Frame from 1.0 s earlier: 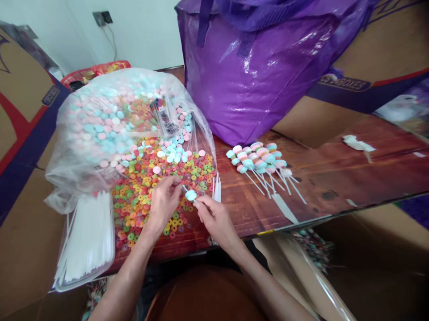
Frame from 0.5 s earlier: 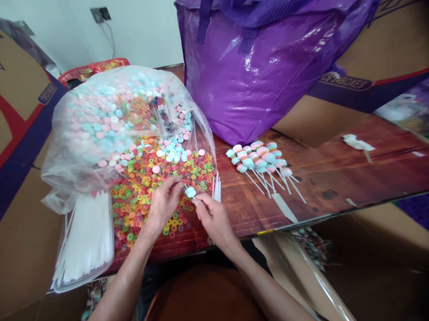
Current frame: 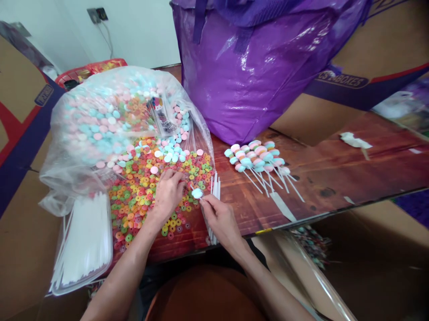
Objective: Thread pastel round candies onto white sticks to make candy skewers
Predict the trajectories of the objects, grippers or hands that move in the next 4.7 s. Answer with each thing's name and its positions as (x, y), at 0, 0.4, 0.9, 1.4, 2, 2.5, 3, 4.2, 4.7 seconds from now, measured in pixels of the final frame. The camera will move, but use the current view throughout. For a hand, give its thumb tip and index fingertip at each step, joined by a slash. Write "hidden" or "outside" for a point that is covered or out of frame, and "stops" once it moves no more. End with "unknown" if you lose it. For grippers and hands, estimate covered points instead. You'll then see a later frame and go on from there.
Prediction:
white stick with pale blue candy: (197, 193) (191, 193) (188, 191) (192, 191) (187, 193) (185, 195) (186, 196) (176, 200) (177, 199)
red ring candy: hidden (182, 183) (183, 185) (188, 185) (183, 187) (181, 189) (182, 190) (171, 194) (173, 194)
round pastel pink candy: (154, 169) (154, 169) (154, 169) (154, 169) (158, 172) (159, 184) (152, 182) (159, 184) (161, 184)
left hand: (183, 181)/(187, 182) (184, 181)/(180, 180) (185, 184)/(178, 180) (171, 206)/(180, 206) (158, 174)/(163, 173) (161, 184)/(162, 184) (155, 182)/(155, 182) (163, 185)/(161, 180) (165, 185)/(162, 181)
right hand: (203, 201)/(201, 209) (197, 202)/(194, 207) (193, 198)/(190, 205) (197, 198)/(196, 207) (193, 201)/(193, 211) (191, 203)/(191, 212) (191, 204)/(191, 212) (184, 207)/(178, 209) (184, 208)/(180, 211)

